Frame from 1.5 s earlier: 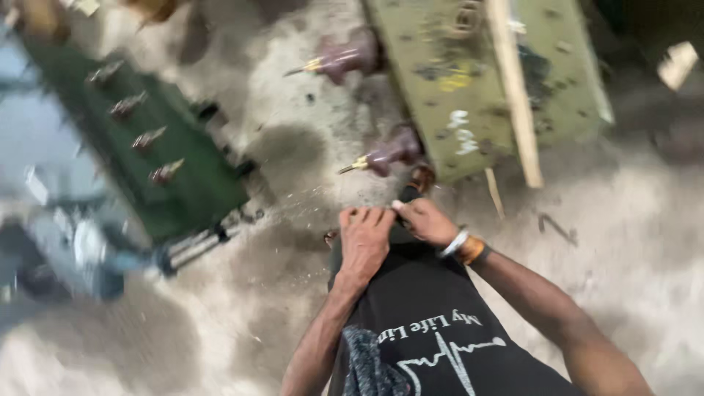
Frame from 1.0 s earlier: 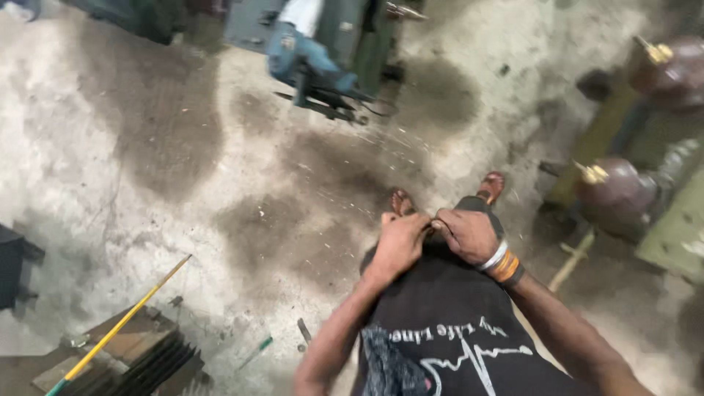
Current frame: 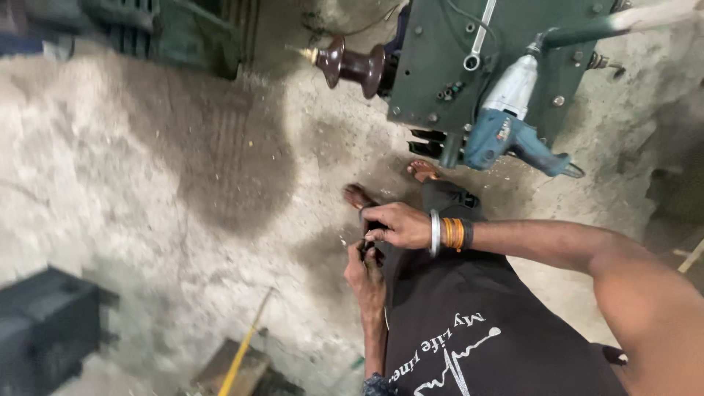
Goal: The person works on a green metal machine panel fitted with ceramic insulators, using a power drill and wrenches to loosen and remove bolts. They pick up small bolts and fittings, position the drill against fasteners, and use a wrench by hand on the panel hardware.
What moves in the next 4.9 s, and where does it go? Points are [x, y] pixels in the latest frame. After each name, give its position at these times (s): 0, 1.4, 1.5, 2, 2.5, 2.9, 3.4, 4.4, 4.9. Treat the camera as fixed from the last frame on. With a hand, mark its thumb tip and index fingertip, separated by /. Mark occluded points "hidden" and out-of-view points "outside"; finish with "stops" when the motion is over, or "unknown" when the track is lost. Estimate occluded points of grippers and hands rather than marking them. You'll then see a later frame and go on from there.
small metal bolt: [366, 244] [327, 91] [326, 81] [339, 88] [369, 119] [399, 100] [406, 88] [405, 96] [405, 96]
left hand: [368, 247]/[371, 243] [330, 78]/[326, 92] [334, 73]/[320, 87] [340, 87]/[339, 94] [352, 67]/[342, 77] [379, 66]/[384, 63] [402, 71]/[410, 69] [409, 93]/[415, 92] [407, 96]/[412, 83]
right hand: [369, 238]/[371, 226] [334, 103]/[341, 93] [331, 95]/[338, 81] [325, 101]/[339, 92] [367, 122]/[375, 121] [404, 107]/[407, 108] [413, 106]/[414, 105] [412, 112]/[407, 108] [413, 111]/[404, 105]

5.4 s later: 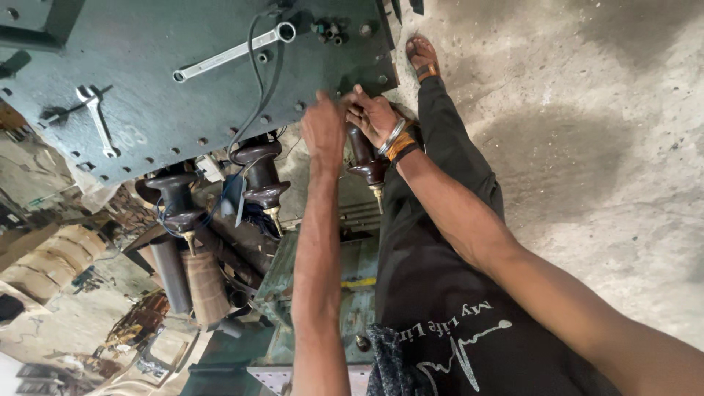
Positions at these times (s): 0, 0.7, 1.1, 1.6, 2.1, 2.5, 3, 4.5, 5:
small metal bolt: [347, 103] [356, 102] [348, 97] [342, 93] [344, 93] [345, 87] [344, 92] [331, 95] [331, 95]
left hand: [343, 100]/[335, 108] [345, 100]/[336, 95] [339, 92]/[335, 99] [347, 95]/[341, 105] [346, 94]/[339, 99] [349, 86]/[345, 99] [352, 88]/[348, 102] [139, 127]/[109, 132] unknown
right hand: [353, 78]/[351, 94] [350, 78]/[340, 85] [346, 73]/[344, 80] [340, 71]/[336, 80] [340, 68]/[335, 78] [342, 68]/[339, 77] [341, 69]/[338, 77] [400, 85]/[390, 96] [466, 74]/[462, 76]

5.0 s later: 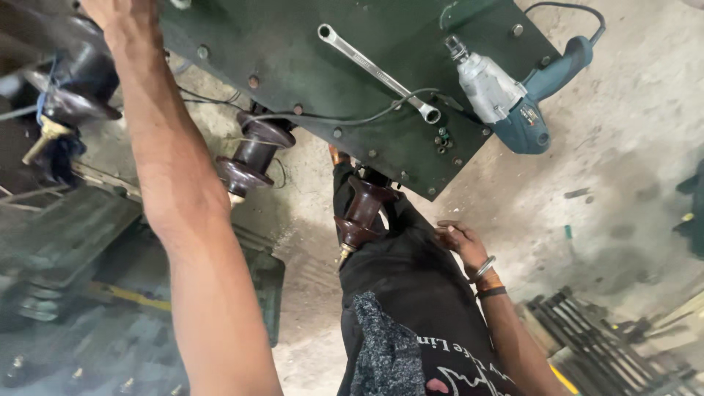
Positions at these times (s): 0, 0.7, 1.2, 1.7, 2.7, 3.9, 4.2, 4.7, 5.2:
blue and silver power drill: [510, 101] [510, 101] [510, 101] [527, 44] [588, 103] [509, 149] [510, 159] [509, 165] [500, 157]
short open-end wrench: hidden hidden [447, 210] [420, 185] [436, 145] [419, 159] stops
right hand: [449, 226]/[439, 222] [447, 217]/[437, 191] [461, 201]/[453, 205] [585, 47]/[561, 8] [602, 145]/[609, 124] [550, 169]/[538, 147] [551, 173]/[538, 150] [550, 174]/[534, 156] [543, 176]/[532, 159]

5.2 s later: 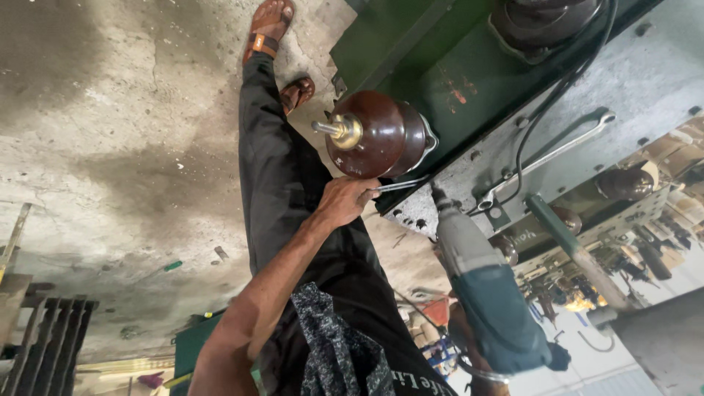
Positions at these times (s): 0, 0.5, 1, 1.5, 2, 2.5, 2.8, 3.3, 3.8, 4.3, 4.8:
blue and silver power drill: [486, 288] [491, 279] [490, 283] [492, 287] [491, 287] [493, 287] [501, 290] [497, 282] [494, 285] [497, 283] [472, 278]
left hand: [376, 194]/[376, 190] [376, 194]/[378, 191] [369, 197]/[374, 188] [369, 196]/[371, 190] [365, 194]/[364, 187] [363, 194]/[365, 187] [361, 196]/[365, 186] [366, 196]/[369, 187] [368, 197]/[373, 187] [369, 198]/[374, 188] [374, 189]/[377, 183]
right hand: [453, 311]/[453, 295] [458, 305]/[462, 281] [455, 305]/[463, 281] [458, 309]/[466, 287] [454, 309]/[465, 291] [454, 304]/[473, 284] [458, 311]/[470, 283] [456, 310]/[462, 278] [464, 312]/[474, 280] [476, 304]/[482, 273] [478, 293]/[481, 263]

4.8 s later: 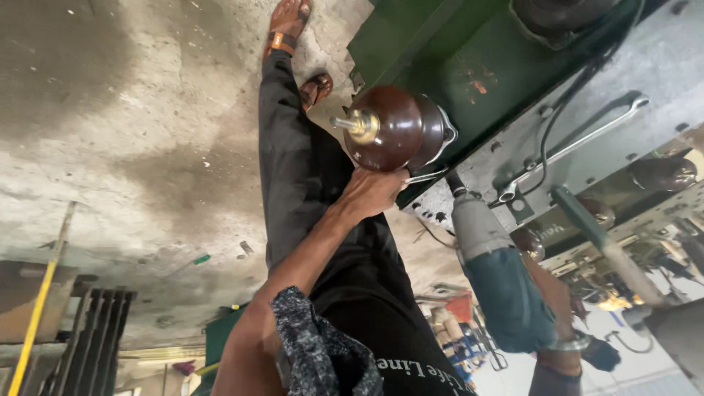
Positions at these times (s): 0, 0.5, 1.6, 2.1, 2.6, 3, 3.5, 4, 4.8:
blue and silver power drill: [497, 273] [488, 294] [460, 283] [444, 292] [468, 279] [467, 286] [471, 295] [470, 294] [457, 311]
short open-end wrench: [422, 177] [364, 199] [393, 200] [385, 228] [396, 217] [401, 212] [402, 211] [404, 210] [366, 229]
left hand: [397, 186]/[400, 180] [341, 212]/[358, 201] [409, 196]/[419, 189] [405, 194]/[415, 188] [414, 186]/[426, 181] [399, 218]/[420, 185] [400, 210]/[407, 202] [403, 214]/[410, 210] [389, 216]/[400, 200]
right hand: [503, 288]/[506, 258] [455, 322]/[462, 294] [436, 306]/[437, 285] [425, 308]/[428, 292] [444, 295]/[443, 279] [443, 303]/[440, 288] [444, 310]/[442, 293] [445, 310]/[443, 291] [439, 330]/[444, 313]

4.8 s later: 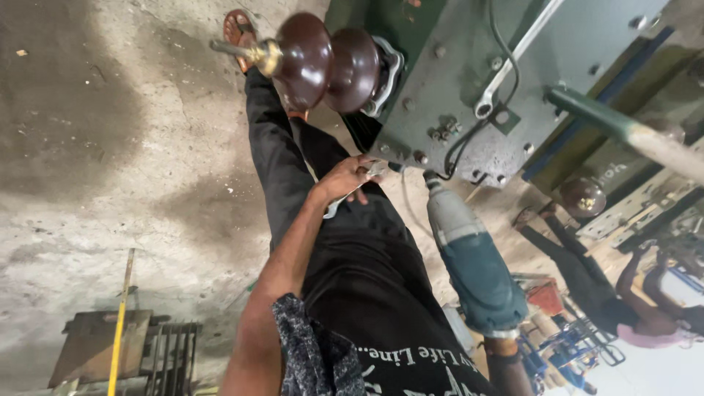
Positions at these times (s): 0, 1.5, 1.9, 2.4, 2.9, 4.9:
blue and silver power drill: [473, 257] [499, 223] [489, 229] [497, 224] [483, 225] [565, 310]
short open-end wrench: [352, 191] [400, 169] [399, 175] [397, 176] [396, 172] hidden
left hand: [371, 171]/[381, 153] [411, 154]/[415, 156] [409, 155]/[414, 155] [412, 162]/[419, 156] [412, 160]/[421, 161] unknown
right hand: [457, 284]/[458, 262] [467, 249]/[470, 227] [468, 256]/[471, 233] [477, 258]/[478, 233] [493, 244]/[491, 224] [577, 321]/[593, 305]

